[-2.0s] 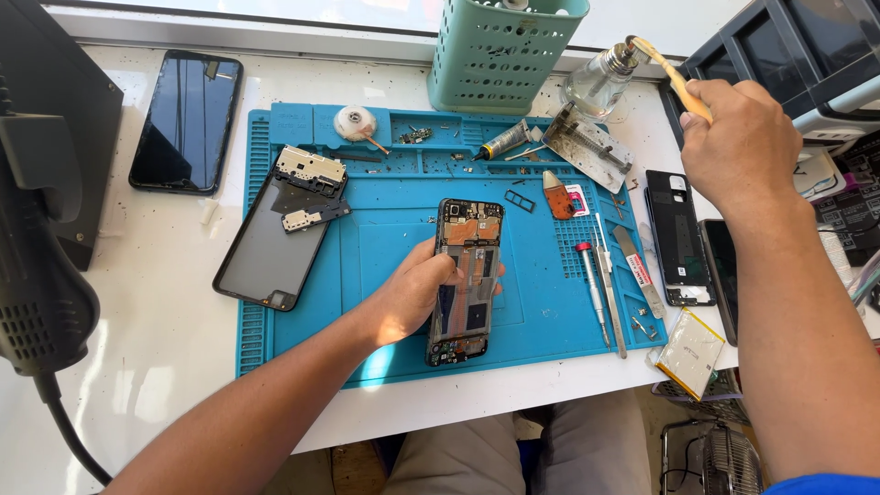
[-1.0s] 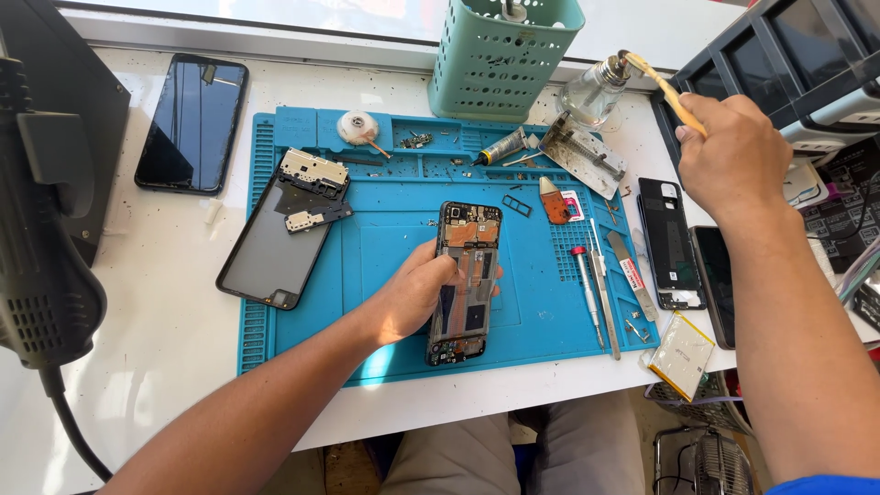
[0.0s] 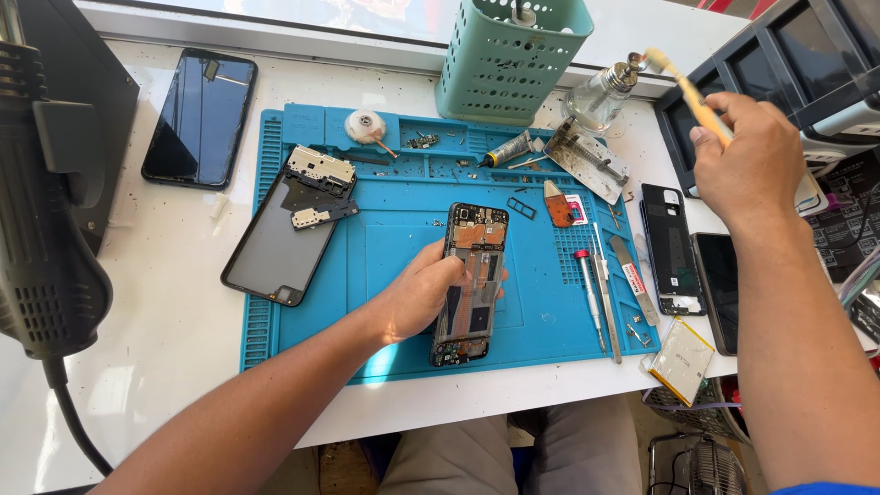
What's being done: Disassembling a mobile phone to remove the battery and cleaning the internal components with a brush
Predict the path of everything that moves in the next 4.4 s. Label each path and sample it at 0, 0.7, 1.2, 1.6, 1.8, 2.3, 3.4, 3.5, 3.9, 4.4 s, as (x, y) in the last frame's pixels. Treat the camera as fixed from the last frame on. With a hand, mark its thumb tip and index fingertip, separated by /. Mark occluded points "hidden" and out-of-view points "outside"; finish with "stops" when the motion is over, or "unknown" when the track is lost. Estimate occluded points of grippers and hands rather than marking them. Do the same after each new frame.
yellow toothbrush: (698, 106) (712, 98) (636, 214) (559, 287) (545, 287) (567, 282) (563, 284) (548, 281) (556, 282) (557, 287)
left hand: (473, 253)/(503, 271) (473, 264)/(506, 269) (462, 262)/(505, 249) (462, 264)/(504, 251) (461, 267)/(509, 250) (466, 264)/(481, 249) (464, 268)/(507, 263) (462, 273)/(506, 271) (461, 267)/(503, 274) (463, 269)/(511, 263)
right hand: (702, 131)/(707, 104) (712, 123)/(722, 104) (658, 254)/(654, 222) (577, 327)/(576, 287) (570, 322)/(565, 287) (599, 307)/(583, 281) (602, 312)/(588, 280) (588, 305)/(573, 277) (592, 308)/(577, 276) (597, 316)/(584, 283)

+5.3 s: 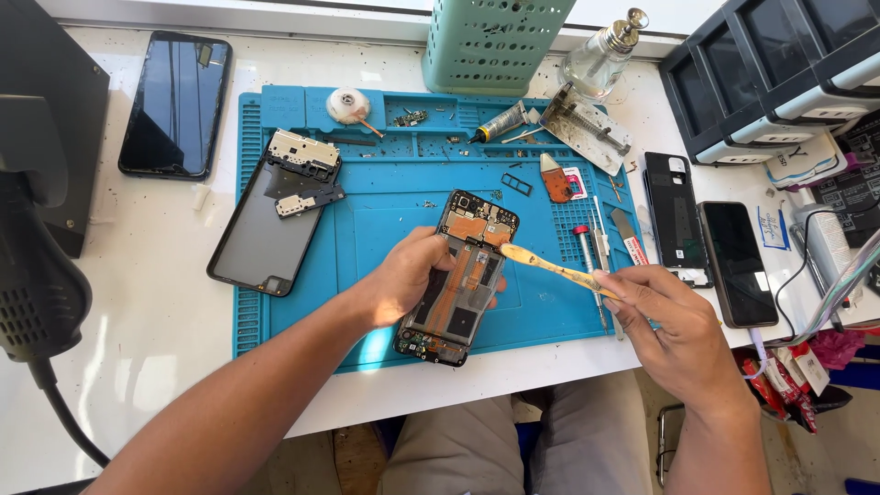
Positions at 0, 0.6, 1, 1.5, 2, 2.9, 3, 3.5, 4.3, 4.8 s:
yellow toothbrush: (575, 276) (561, 271) (556, 275) (559, 279) (570, 279) (565, 274) (569, 276) (575, 277) (560, 274) (545, 275)
left hand: (455, 256)/(500, 255) (456, 258)/(503, 261) (465, 245)/(507, 262) (456, 257)/(499, 272) (456, 256)/(499, 264) (457, 257)/(500, 264) (455, 259)/(498, 265) (458, 253)/(501, 264) (459, 249)/(496, 275) (478, 247)/(495, 288)
right hand: (617, 305)/(599, 272) (592, 298)/(578, 267) (588, 304)/(575, 270) (589, 307)/(576, 273) (599, 306)/(588, 273) (596, 303)/(584, 268) (600, 304)/(589, 271) (608, 307)/(595, 273) (590, 310)/(583, 269) (568, 311)/(561, 264)

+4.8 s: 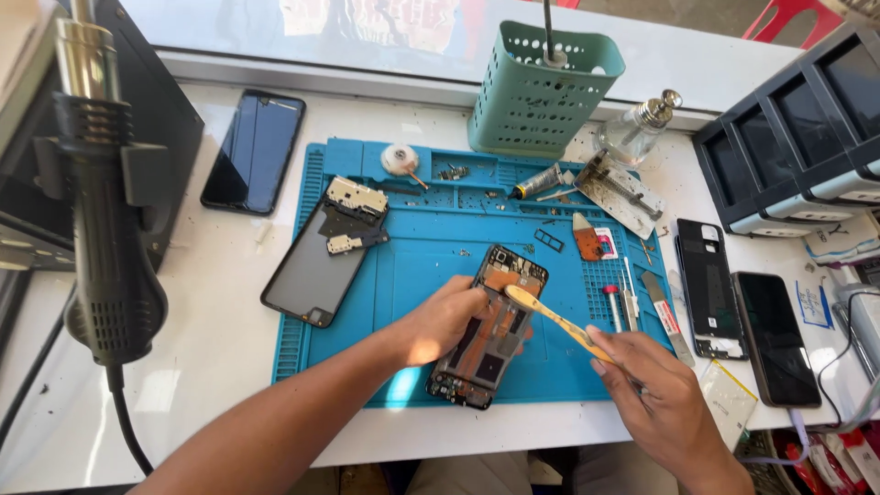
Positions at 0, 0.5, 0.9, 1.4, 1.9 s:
yellow toothbrush: (575, 331) (588, 334) (596, 337) (566, 320) (591, 331)
left hand: (513, 300)/(526, 339) (485, 299)/(524, 319) (486, 299)/(528, 315) (486, 303)/(532, 306) (494, 302)/(533, 313)
right hand: (597, 370)/(591, 323) (612, 372)/(606, 331) (622, 377)/(616, 336) (596, 354)/(589, 314) (624, 366)/(613, 329)

